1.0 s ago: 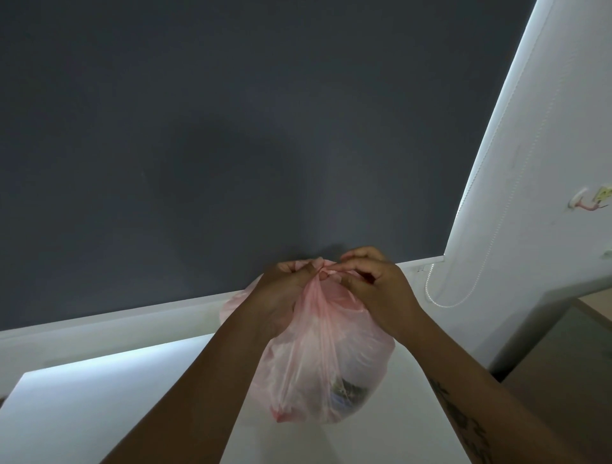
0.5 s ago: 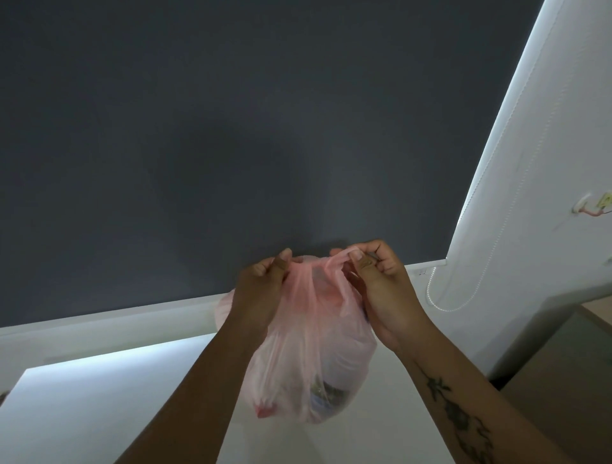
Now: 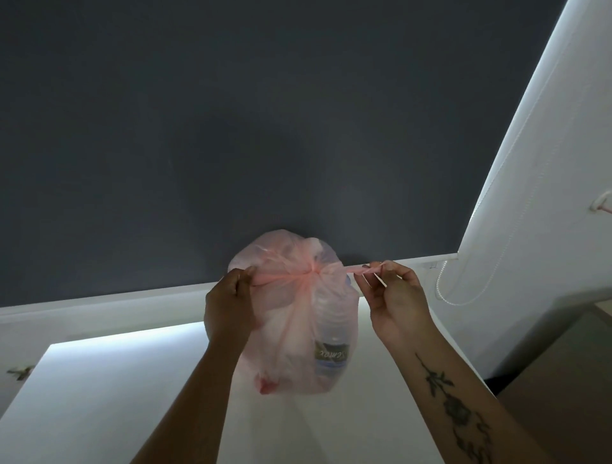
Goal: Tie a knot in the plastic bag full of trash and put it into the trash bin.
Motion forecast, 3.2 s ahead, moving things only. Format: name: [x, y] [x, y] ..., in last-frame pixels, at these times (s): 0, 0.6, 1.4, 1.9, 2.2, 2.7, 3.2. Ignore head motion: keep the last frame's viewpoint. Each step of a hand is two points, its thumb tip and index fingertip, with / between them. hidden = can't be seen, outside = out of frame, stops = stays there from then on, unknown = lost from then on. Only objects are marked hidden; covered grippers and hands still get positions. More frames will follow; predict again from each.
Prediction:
pink plastic bag of trash: [295, 314] [293, 343] outside outside [566, 459] [481, 459] [473, 452]
left hand: [244, 270]/[251, 292] [259, 315]/[243, 289] outside [600, 401]/[590, 378] [513, 422]/[501, 408] [450, 432]/[438, 429] [447, 429]/[432, 419]
right hand: [376, 267]/[382, 262] [311, 311]/[320, 300] outside outside [595, 437]/[597, 436] [499, 443]/[498, 440] [478, 433]/[475, 420]

